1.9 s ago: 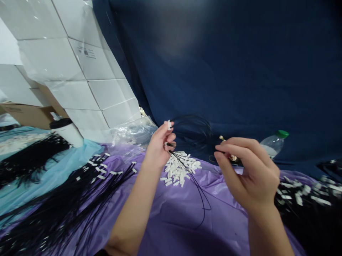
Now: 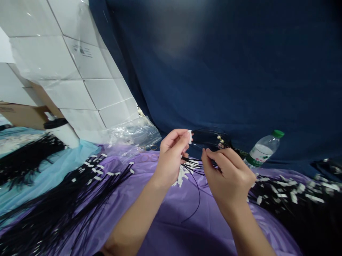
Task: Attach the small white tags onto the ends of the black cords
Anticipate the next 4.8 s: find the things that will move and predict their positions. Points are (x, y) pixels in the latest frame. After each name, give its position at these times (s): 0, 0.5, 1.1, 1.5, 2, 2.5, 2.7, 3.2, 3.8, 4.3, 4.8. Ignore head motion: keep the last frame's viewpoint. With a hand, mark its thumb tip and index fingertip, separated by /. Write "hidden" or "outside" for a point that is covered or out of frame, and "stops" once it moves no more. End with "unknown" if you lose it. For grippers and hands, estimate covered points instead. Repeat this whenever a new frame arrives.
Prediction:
black cord bundle with white ends: (200, 160) (201, 161) (201, 158) (202, 156) (202, 157) (203, 159) (203, 159) (201, 162) (199, 161) (196, 136) (192, 134)
left hand: (191, 132)/(191, 135) (194, 134)/(193, 136) (196, 134)/(194, 135) (192, 132)/(190, 133) (192, 131)/(192, 134) (194, 132)/(194, 134) (194, 133)/(194, 134) (195, 133)/(195, 136) (195, 135)/(193, 137) (166, 121)/(167, 124) (168, 123)/(166, 127)
right hand: (211, 151)/(206, 157) (212, 152)/(207, 160) (212, 154)/(206, 162) (210, 154)/(204, 153) (213, 154)/(205, 150) (213, 155)/(205, 152) (213, 155)/(204, 152) (211, 152)/(206, 151) (207, 151)/(204, 149) (206, 160)/(194, 160) (214, 141)/(210, 141)

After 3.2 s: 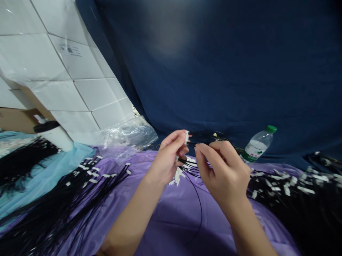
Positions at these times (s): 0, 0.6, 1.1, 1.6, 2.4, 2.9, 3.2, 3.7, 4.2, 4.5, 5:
black cord bundle with white ends: (194, 160) (192, 160) (189, 134) (186, 132) (196, 136) (198, 137) (198, 137) (197, 140) (195, 143) (192, 154) (205, 148)
left hand: (188, 132)/(188, 135) (187, 133)/(186, 136) (159, 120)/(160, 123) (161, 122)/(160, 126) (176, 126)/(176, 127) (177, 127)/(177, 128) (179, 128)/(179, 129) (182, 129)/(183, 132) (187, 133)/(187, 137) (183, 131)/(182, 134) (175, 128)/(173, 129)
right hand: (204, 150)/(198, 149) (200, 149)/(196, 147) (199, 158)/(187, 159) (207, 139)/(203, 139) (195, 149)/(193, 151) (199, 149)/(196, 151) (199, 149)/(196, 151) (200, 149)/(196, 147) (197, 152)/(192, 150) (199, 148)/(195, 140) (205, 137)/(201, 139)

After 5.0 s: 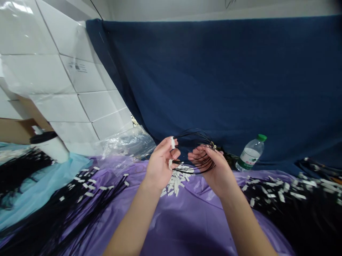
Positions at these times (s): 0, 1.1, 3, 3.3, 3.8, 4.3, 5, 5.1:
black cord bundle with white ends: (203, 158) (182, 161) hidden hidden hidden hidden hidden hidden
black cord bundle with white ends: hidden hidden hidden hidden (164, 189) (180, 188) (200, 178) (208, 179)
small white tag: hidden hidden hidden hidden hidden hidden (246, 155) (228, 159)
right hand: (203, 148)/(200, 149) (176, 168)/(187, 165) (197, 176)/(198, 171) (185, 179)/(186, 175) (185, 175)/(187, 170) (189, 164)/(190, 161) (239, 160)/(242, 153) (222, 165)/(226, 158)

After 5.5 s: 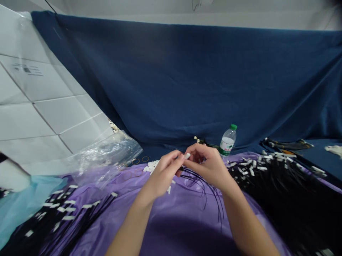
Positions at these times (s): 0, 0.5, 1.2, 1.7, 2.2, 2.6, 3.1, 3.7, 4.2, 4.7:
black cord bundle with white ends: (200, 182) (192, 186) (173, 188) (175, 193) (175, 195) (177, 191) (175, 195) (175, 197) stops
small white tag: (187, 156) (170, 151) (154, 146) (155, 145) (157, 145) (163, 147) (166, 149) (169, 153) stops
left hand: (184, 155)/(185, 166) (173, 147)/(177, 162) (153, 142)/(162, 154) (155, 140)/(163, 152) (157, 138)/(164, 152) (165, 141)/(171, 153) (167, 145)/(175, 156) (170, 149)/(176, 162) (168, 148)/(173, 163) (171, 152)/(170, 168)
right hand: (183, 161)/(186, 159) (181, 172)/(180, 170) (177, 176)/(173, 173) (172, 179)/(164, 181) (176, 175)/(168, 179) (223, 137)/(218, 141) (192, 155)/(190, 157) (187, 160)/(184, 162) (190, 160)/(186, 161) (192, 161)/(187, 156)

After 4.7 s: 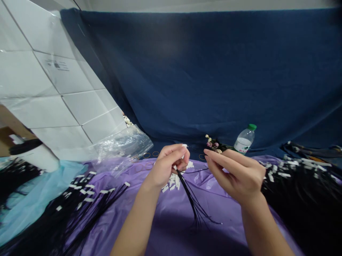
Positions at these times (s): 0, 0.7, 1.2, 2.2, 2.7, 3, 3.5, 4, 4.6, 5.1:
black cord bundle with white ends: (190, 195) (188, 201) (192, 193) (200, 185) (197, 180) (197, 180) (200, 182) (204, 184) (205, 183) (207, 184)
small white tag: (184, 148) (196, 159) (193, 149) (180, 141) (180, 141) (182, 145) (188, 148) (197, 150) (199, 151) (203, 153)
left hand: (187, 147)/(185, 164) (201, 161)/(194, 177) (198, 148)/(196, 160) (185, 140)/(186, 149) (185, 140)/(186, 150) (186, 142)/(187, 152) (191, 145)/(193, 155) (200, 150)/(201, 158) (201, 153)/(201, 160) (204, 155)/(206, 161)
right hand: (209, 159)/(205, 154) (201, 164)/(199, 164) (203, 151)/(200, 145) (192, 164)/(190, 165) (215, 139)/(216, 134) (282, 131)/(278, 132) (262, 153)/(280, 148) (204, 156)/(219, 153) (207, 158)/(221, 157) (211, 154)/(224, 156)

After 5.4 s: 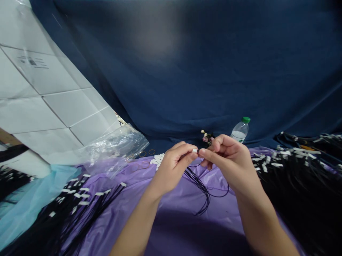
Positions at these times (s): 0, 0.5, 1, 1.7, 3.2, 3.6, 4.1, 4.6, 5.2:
black cord bundle with white ends: (199, 183) (193, 176) (192, 186) (193, 185) (190, 190) (190, 191) (189, 191) (190, 191) (191, 195)
small white tag: (194, 151) (165, 135) (171, 138) (170, 137) (181, 145) (183, 145) (183, 144) (184, 144) (190, 149)
left hand: (198, 152)/(200, 161) (170, 132)/(170, 138) (174, 134)/(175, 141) (173, 133)/(174, 140) (183, 139)/(184, 152) (185, 141)/(188, 150) (185, 141)/(188, 149) (187, 143)/(189, 150) (193, 150)/(194, 160)
right hand: (200, 150)/(215, 153) (195, 175)/(194, 176) (184, 166)/(189, 164) (237, 136)/(239, 124) (202, 152)/(197, 133) (202, 155)/(200, 134) (203, 154)/(201, 132) (203, 154)/(201, 132) (201, 154)/(197, 141)

